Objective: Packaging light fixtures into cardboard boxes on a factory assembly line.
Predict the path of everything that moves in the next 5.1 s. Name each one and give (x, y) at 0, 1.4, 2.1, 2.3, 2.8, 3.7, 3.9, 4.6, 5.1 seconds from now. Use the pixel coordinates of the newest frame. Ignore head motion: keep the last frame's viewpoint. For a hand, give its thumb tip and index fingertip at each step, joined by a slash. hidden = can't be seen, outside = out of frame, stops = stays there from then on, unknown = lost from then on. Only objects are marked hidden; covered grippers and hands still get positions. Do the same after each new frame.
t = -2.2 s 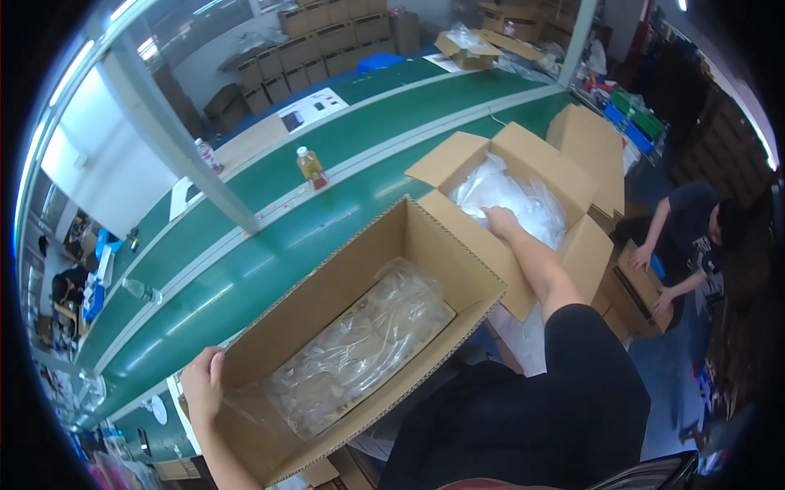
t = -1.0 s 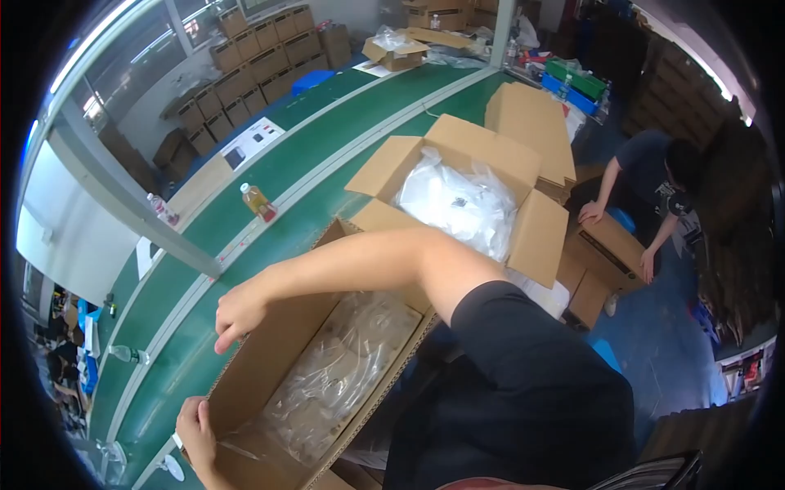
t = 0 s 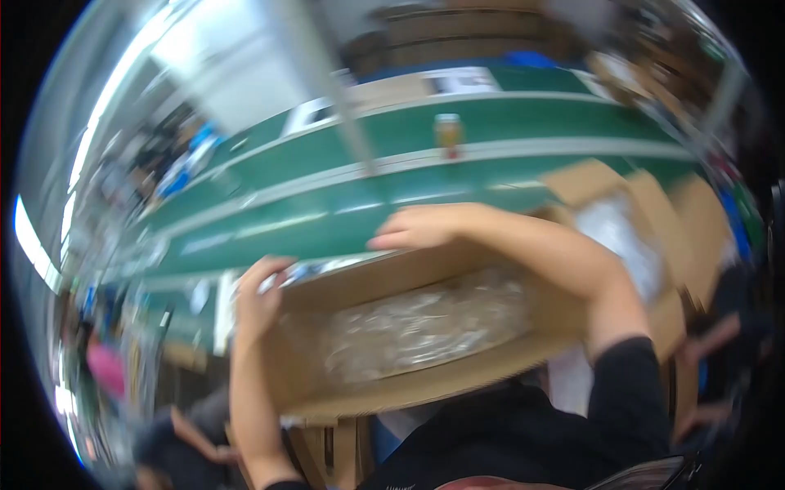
long open cardboard box: (423, 321) (390, 333) (398, 328) (399, 334) (413, 320) (393, 335) stops
right hand: (377, 248)/(384, 247) (398, 233)/(406, 239) (395, 233)/(404, 240) (395, 236)/(404, 243) (383, 243)/(394, 247) (395, 236)/(404, 244) unknown

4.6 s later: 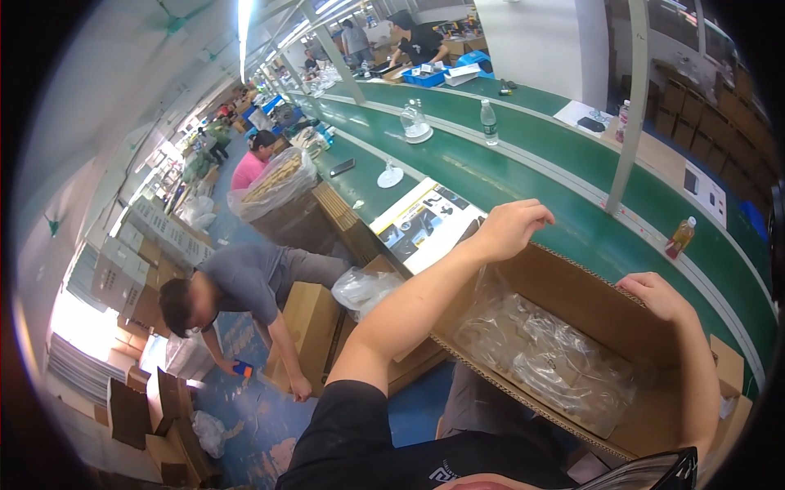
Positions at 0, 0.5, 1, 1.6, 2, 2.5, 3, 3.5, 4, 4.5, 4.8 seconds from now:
left hand: (539, 225)/(548, 223) (534, 225)/(545, 222) (532, 224)/(543, 226) (539, 226)/(541, 224) (538, 225)/(535, 221) (549, 229)/(548, 227) (572, 272)/(574, 269) (569, 272)/(578, 270) (572, 275)/(577, 273) (568, 270)/(571, 272) (570, 289)/(601, 273)
right hand: (625, 282)/(621, 292) (627, 282)/(622, 292) (625, 281)/(620, 292) (625, 282)/(621, 292) (625, 283)/(620, 292) (627, 280)/(626, 276) (586, 317)/(586, 276) (587, 319)/(585, 280) (595, 304)/(593, 280) (594, 309)/(593, 297) (601, 292)/(606, 274)

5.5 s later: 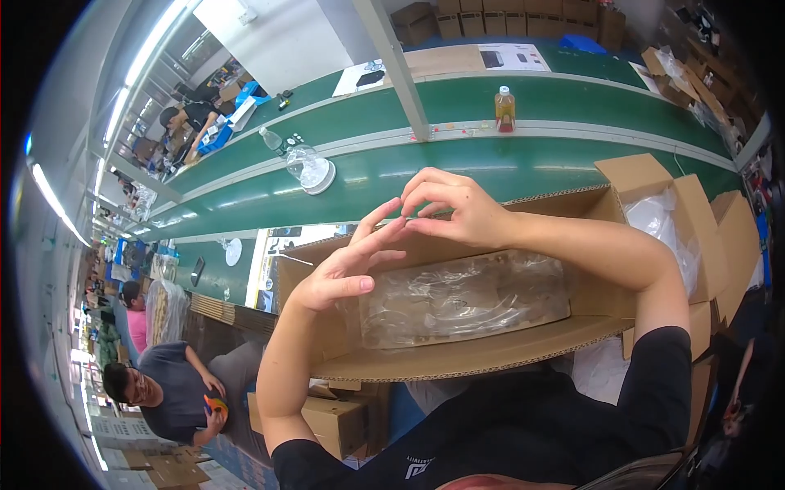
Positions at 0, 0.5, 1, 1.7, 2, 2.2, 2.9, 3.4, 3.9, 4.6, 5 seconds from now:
clear glass dome lamp with white base: (310, 168) (310, 168) (310, 168) (310, 168) (310, 168) (310, 168) (413, 119) (425, 109) (335, 103) (349, 297) (445, 274)
long open cardboard box: (460, 292) (460, 292) (460, 292) (460, 292) (460, 291) (458, 292) (480, 281) (481, 275) (469, 280) stops
left hand: (369, 287)/(406, 218) (386, 295)/(409, 223) (400, 304)/(416, 235) (381, 253)/(390, 246) (354, 207)/(354, 204) (328, 165)/(331, 164) (362, 139)/(371, 132) (373, 138)/(371, 133) (286, 74)/(276, 75) (260, 138)/(252, 142) (326, 332)/(268, 232)
right hand: (414, 226)/(411, 217) (419, 231)/(418, 223) (428, 245)/(419, 235) (447, 196)/(460, 196) (455, 209)/(468, 208) (451, 214)/(462, 211) (453, 212)/(465, 217) (448, 216)/(462, 219) (433, 168)/(427, 150) (415, 309)/(402, 275) (501, 341)/(501, 299)

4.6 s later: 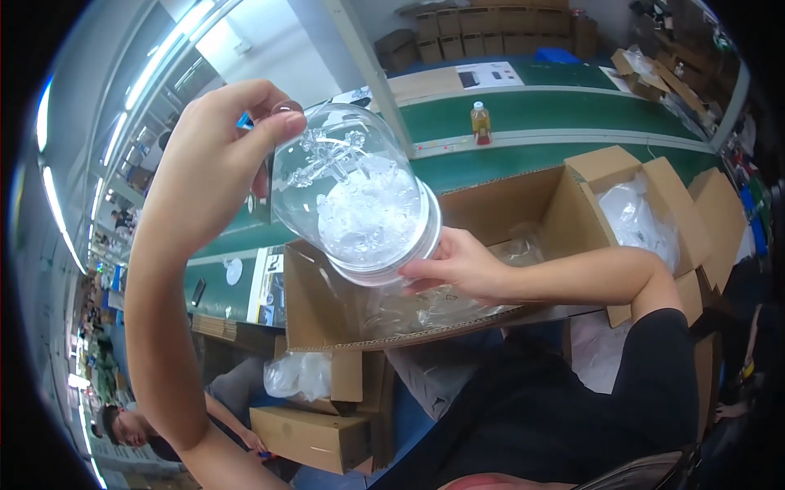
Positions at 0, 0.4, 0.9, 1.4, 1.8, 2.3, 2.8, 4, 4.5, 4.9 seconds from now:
clear glass dome lamp with white base: (353, 192) (433, 206) (443, 222) (413, 255) (402, 262) (408, 241) (387, 249) (397, 258) (395, 264) (391, 269)
left hand: (294, 124)/(284, 130) (339, 211)/(312, 154) (388, 255)/(371, 199) (306, 328)/(291, 295) (266, 319)/(263, 295) (350, 245)/(322, 232) (372, 248)/(361, 237) (360, 296)/(351, 285) (355, 301)/(346, 289) (356, 311)/(347, 298)
right hand: (403, 275)/(392, 252) (479, 297)/(476, 262) (498, 291)/(499, 262) (490, 306)/(489, 283) (452, 350)/(437, 329) (502, 287)/(512, 240) (483, 289)/(495, 276) (435, 337)/(437, 326) (460, 326)/(459, 328) (428, 308)/(418, 303)

